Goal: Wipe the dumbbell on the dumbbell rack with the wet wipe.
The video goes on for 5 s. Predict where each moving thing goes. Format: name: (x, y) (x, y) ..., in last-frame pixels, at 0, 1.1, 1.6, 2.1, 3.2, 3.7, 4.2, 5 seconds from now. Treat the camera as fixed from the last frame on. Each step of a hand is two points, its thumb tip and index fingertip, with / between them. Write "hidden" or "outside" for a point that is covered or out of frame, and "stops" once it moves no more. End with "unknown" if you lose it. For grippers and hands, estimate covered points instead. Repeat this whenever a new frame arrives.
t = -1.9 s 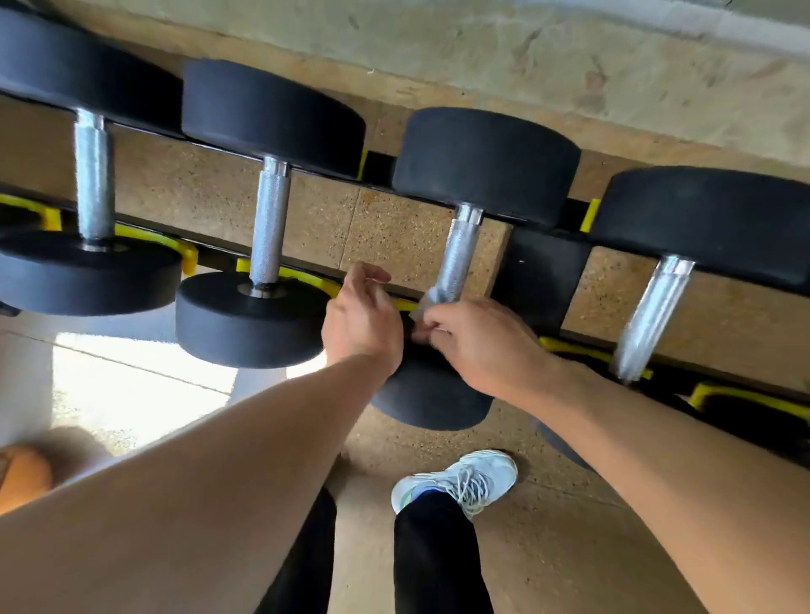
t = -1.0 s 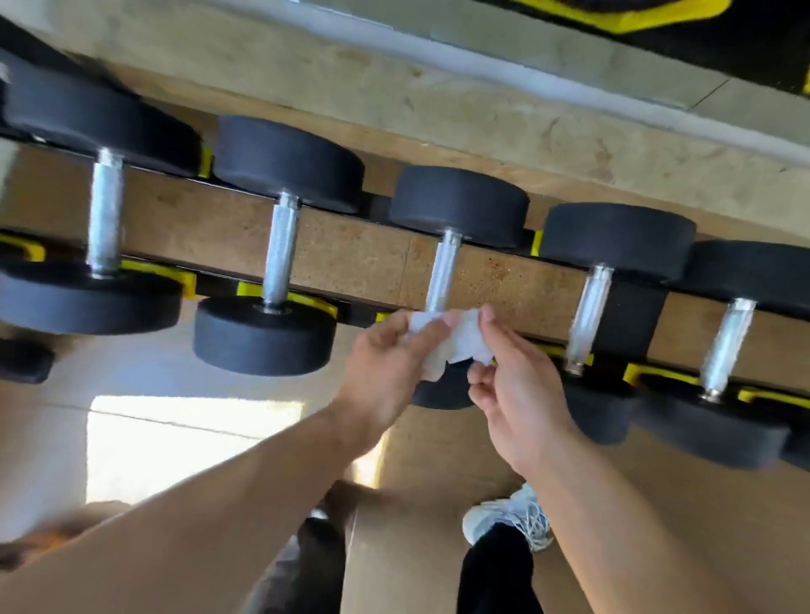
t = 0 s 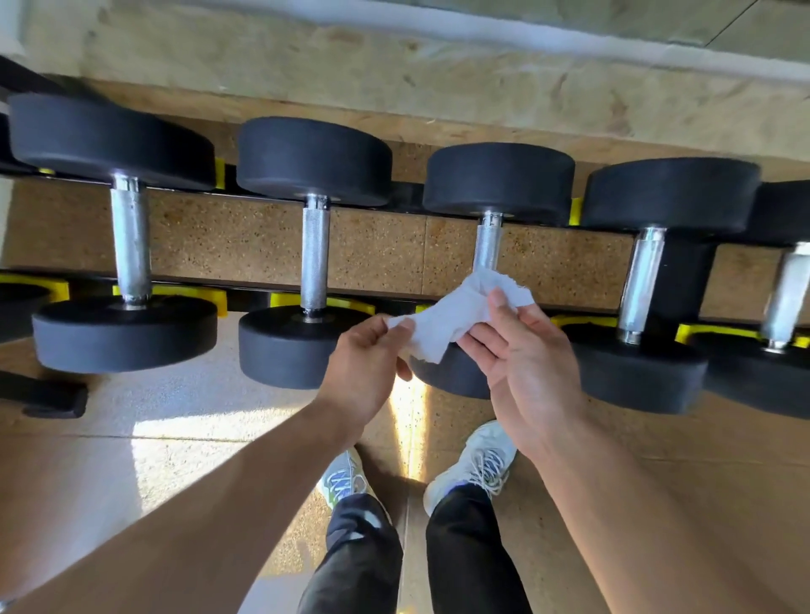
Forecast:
white wet wipe: (458, 313) (484, 310) (493, 310) (538, 325) (530, 311) (527, 288) (581, 254) (482, 228)
left hand: (407, 318)/(420, 340) (456, 288)/(477, 318) (494, 261)/(477, 293) (527, 344)/(531, 327) (487, 284)/(496, 318) (497, 290)/(508, 293) (459, 279)/(459, 292) (433, 282)/(439, 298)
right hand: (492, 298)/(480, 290) (541, 283)/(546, 286) (490, 336)/(483, 321) (534, 306)/(518, 320) (541, 295)/(557, 292) (543, 283)/(528, 272) (591, 250)/(595, 241) (476, 213)/(483, 219)

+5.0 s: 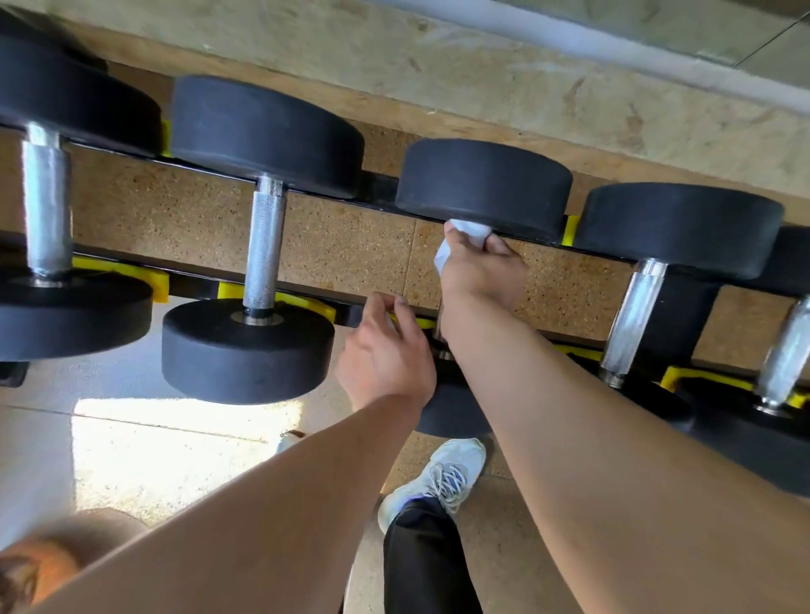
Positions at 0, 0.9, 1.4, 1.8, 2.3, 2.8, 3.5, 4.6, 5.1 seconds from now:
white wet wipe: (461, 238) (440, 287) (506, 320) (462, 317) (437, 300) (440, 308) (519, 261) (438, 362) (163, 266)
left hand: (395, 294)/(401, 313) (373, 297)/(391, 311) (373, 297)/(390, 312) (377, 299)/(393, 316) (378, 300)/(393, 318) (379, 301)/(394, 316) (380, 304)/(395, 319) (377, 302)/(395, 320) (114, 216)/(133, 273)
right hand: (455, 221)/(463, 228) (467, 314)/(441, 304) (519, 319)/(523, 350) (486, 307)/(454, 301) (459, 303)/(434, 308) (457, 306)/(437, 314) (529, 256)/(519, 252) (447, 353)/(451, 375) (210, 248)/(186, 266)

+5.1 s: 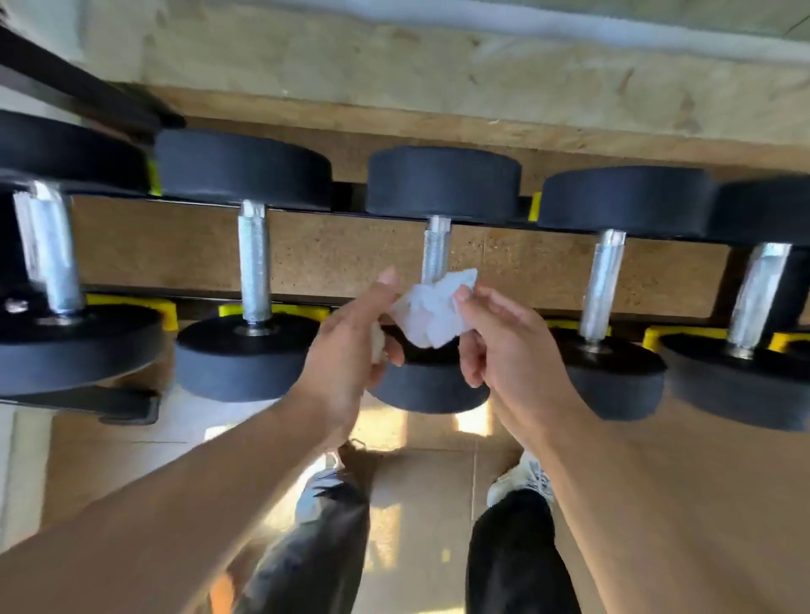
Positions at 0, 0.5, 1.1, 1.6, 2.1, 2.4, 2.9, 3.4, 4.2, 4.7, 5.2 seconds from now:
white wet wipe: (433, 310) (381, 315) (431, 288) (447, 260) (429, 235) (438, 227) (475, 272) (428, 244) (413, 264) (436, 340) (436, 338)
left hand: (406, 277)/(415, 319) (354, 294)/(355, 303) (424, 261)/(424, 282) (426, 257)/(421, 259) (408, 230)/(400, 243) (395, 273)/(389, 292) (389, 278)/(386, 299) (394, 276)/(388, 298) (371, 275)/(380, 296) (354, 278)/(367, 293) (358, 276)/(370, 290)
right hand: (457, 289)/(442, 307) (402, 299)/(399, 292) (457, 287)/(435, 282) (460, 255)/(471, 250) (415, 225)/(426, 231) (412, 215)/(428, 230) (464, 253)/(494, 249) (439, 256)/(419, 225) (423, 268)/(417, 249) (437, 343)/(431, 360) (443, 339)/(457, 355)

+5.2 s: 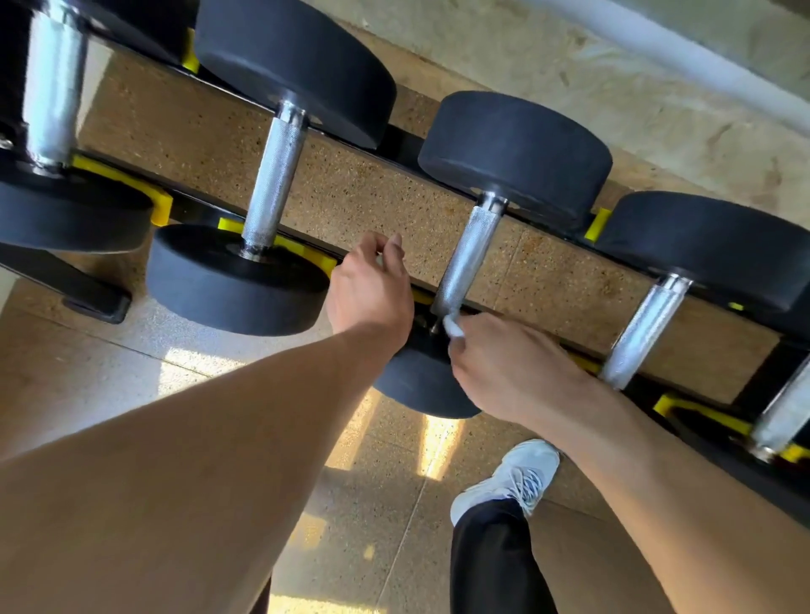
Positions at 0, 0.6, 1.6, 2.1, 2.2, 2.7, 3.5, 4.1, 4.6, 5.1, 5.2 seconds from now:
white wet wipe: (452, 327) (465, 222) (463, 217) (436, 303) (431, 320) (447, 325) (466, 320) (269, 218) (227, 136) (290, 121) (285, 120)
left hand: (386, 231)/(393, 252) (389, 232)/(393, 253) (389, 232)/(396, 256) (391, 233)/(398, 254) (394, 232)/(400, 253) (392, 234)/(400, 255) (393, 232)/(398, 254) (221, 175)/(245, 258) (210, 96)/(210, 139) (274, 103)/(267, 112) (269, 96)/(263, 114)
right hand: (457, 331)/(470, 352) (483, 246)/(469, 187) (481, 243)/(442, 206) (435, 304)/(426, 314) (431, 313)/(430, 333) (447, 332)/(430, 319) (476, 337)/(453, 337) (287, 214)/(273, 212) (248, 150)/(257, 143) (313, 118)/(313, 125) (258, 93)/(275, 132)

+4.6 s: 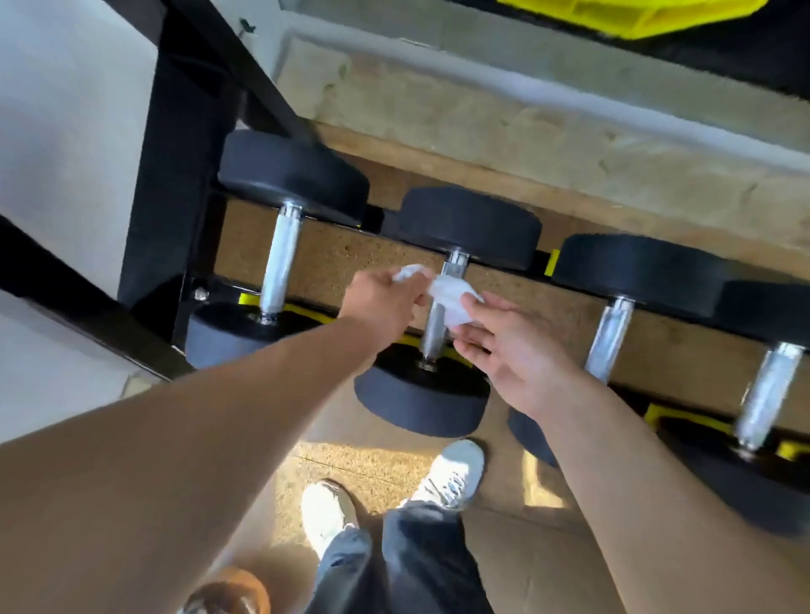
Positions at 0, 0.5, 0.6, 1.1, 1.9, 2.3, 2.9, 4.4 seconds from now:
white wet wipe: (443, 291) (453, 261) (453, 262) (468, 273) (466, 359) (437, 358) (427, 266) (420, 306)
left hand: (430, 266)/(427, 293) (441, 250)/(428, 253) (438, 246)/(426, 255) (405, 300)/(395, 314) (388, 321)/(391, 326) (383, 306)/(386, 322) (370, 304)/(384, 317) (371, 302)/(387, 323)
right hand: (462, 300)/(469, 295) (478, 260)/(470, 261) (447, 251)/(444, 271) (470, 274)/(467, 255) (462, 357)/(450, 360) (433, 349)/(417, 350) (455, 271)/(429, 252) (400, 332)/(400, 330)

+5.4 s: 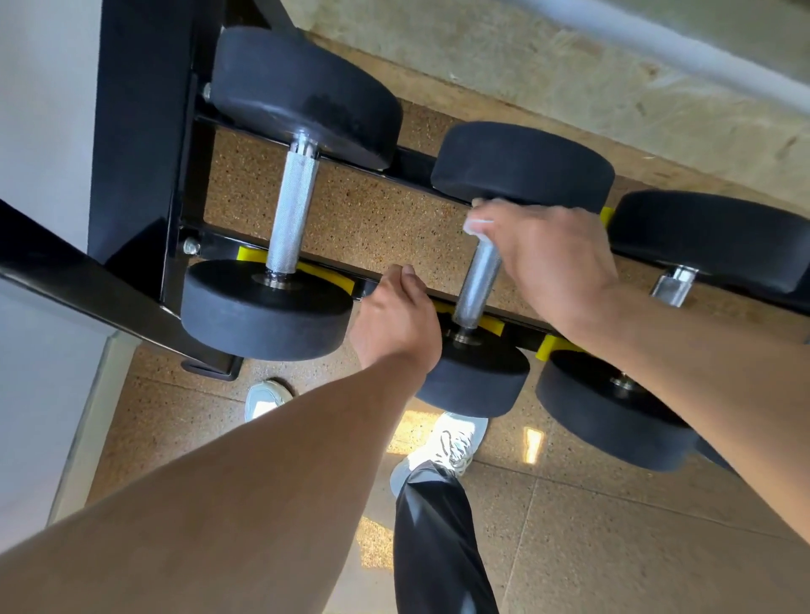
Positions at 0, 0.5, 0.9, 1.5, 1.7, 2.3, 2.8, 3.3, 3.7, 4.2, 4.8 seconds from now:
white wet wipe: (476, 228) (468, 242) (464, 272) (459, 315) (458, 329) (499, 283) (468, 253) (523, 321) (443, 317) (310, 157) (281, 162)
left hand: (398, 268)/(417, 287) (398, 268)/(417, 289) (398, 266)/(411, 289) (399, 265)/(411, 285) (400, 265)/(416, 289) (396, 268)/(418, 290) (397, 269)/(421, 291) (394, 270)/(419, 290) (386, 264)/(411, 275) (234, 209)/(249, 224) (237, 209)/(256, 225)
right hand: (486, 227)/(480, 236) (494, 245)/(472, 232) (465, 288)/(450, 297) (474, 281)/(455, 281) (455, 326)/(450, 336) (514, 291)/(503, 290) (494, 250)/(462, 234) (521, 313)/(519, 333) (439, 310)/(427, 322) (298, 151)/(322, 149) (292, 170)/(275, 141)

